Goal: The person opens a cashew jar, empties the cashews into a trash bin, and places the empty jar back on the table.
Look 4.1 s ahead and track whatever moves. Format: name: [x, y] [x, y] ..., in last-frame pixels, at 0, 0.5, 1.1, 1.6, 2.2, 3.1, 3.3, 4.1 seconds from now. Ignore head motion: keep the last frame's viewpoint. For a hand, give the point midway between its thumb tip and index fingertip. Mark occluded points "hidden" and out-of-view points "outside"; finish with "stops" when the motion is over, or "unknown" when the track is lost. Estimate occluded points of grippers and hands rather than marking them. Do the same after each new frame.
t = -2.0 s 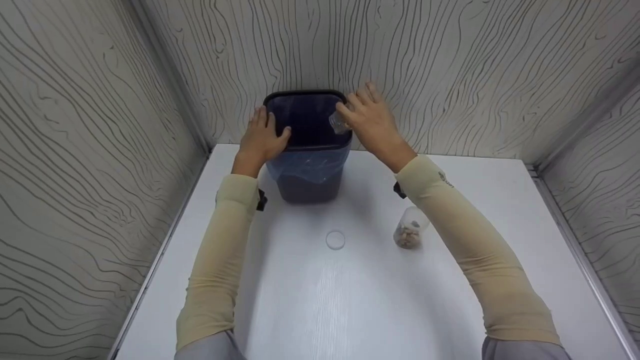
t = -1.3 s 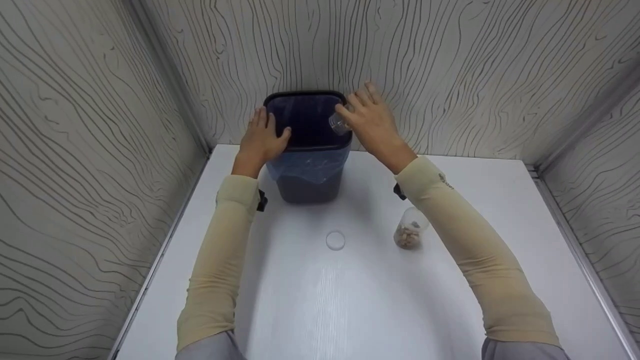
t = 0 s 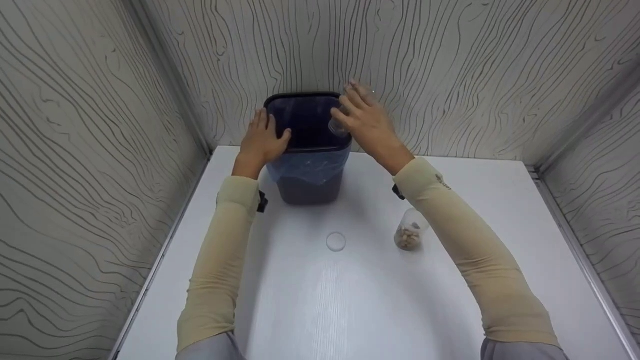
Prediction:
clear plastic cashew jar: [339, 125] [339, 126] [338, 127] [339, 126] [344, 123] [356, 123] [358, 126] [364, 136]
right hand: [350, 122] [350, 120] [351, 126] [354, 126] [357, 124] [366, 131] [368, 134] [373, 144]

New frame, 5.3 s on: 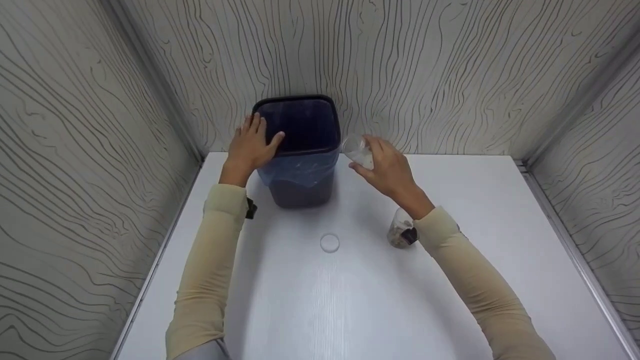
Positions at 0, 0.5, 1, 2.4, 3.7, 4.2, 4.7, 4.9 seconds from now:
clear plastic cashew jar: [359, 152] [360, 156] [362, 162] [366, 182] [364, 210] [361, 219] [361, 225] [361, 226]
left hand: [280, 134] [282, 134] [286, 135] [296, 144] [318, 158] [328, 164] [336, 173] [339, 175]
right hand: [364, 160] [366, 163] [366, 168] [369, 189] [367, 216] [366, 226] [364, 232] [365, 233]

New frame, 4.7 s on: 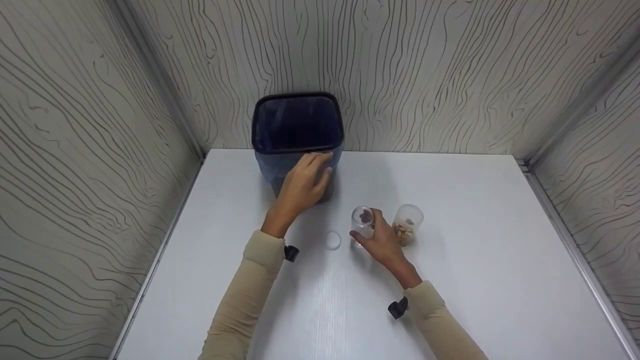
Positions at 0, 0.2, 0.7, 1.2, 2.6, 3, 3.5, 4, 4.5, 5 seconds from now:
left hand: [339, 170] [342, 173] [347, 178] [355, 182] [372, 189] [382, 192] [391, 196] [400, 202] [406, 202] [411, 204]
right hand: [366, 230] [366, 231] [366, 234] [367, 233] [385, 218] [394, 216] [406, 217] [415, 218] [418, 218] [417, 224]

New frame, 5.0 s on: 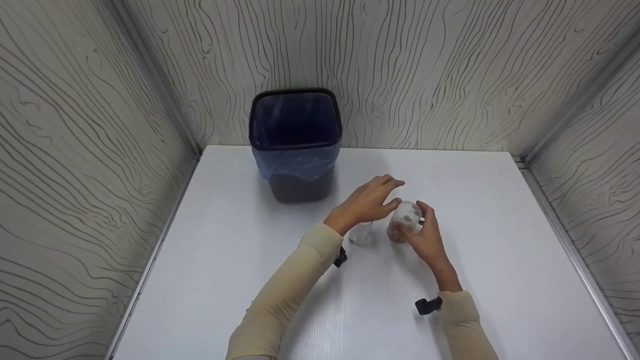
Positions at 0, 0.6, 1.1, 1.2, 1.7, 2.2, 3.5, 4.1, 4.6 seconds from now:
clear plastic cashew jar with lid: [404, 221] [408, 220] [411, 220] [410, 219] [411, 219] [412, 220] [410, 208] [399, 200] [390, 196]
left hand: [409, 201] [418, 215] [424, 222] [424, 225] [422, 226] [423, 228] [421, 209] [414, 201] [400, 196]
right hand: [415, 220] [410, 224] [412, 228] [412, 229] [413, 229] [414, 228] [408, 213] [398, 203] [386, 204]

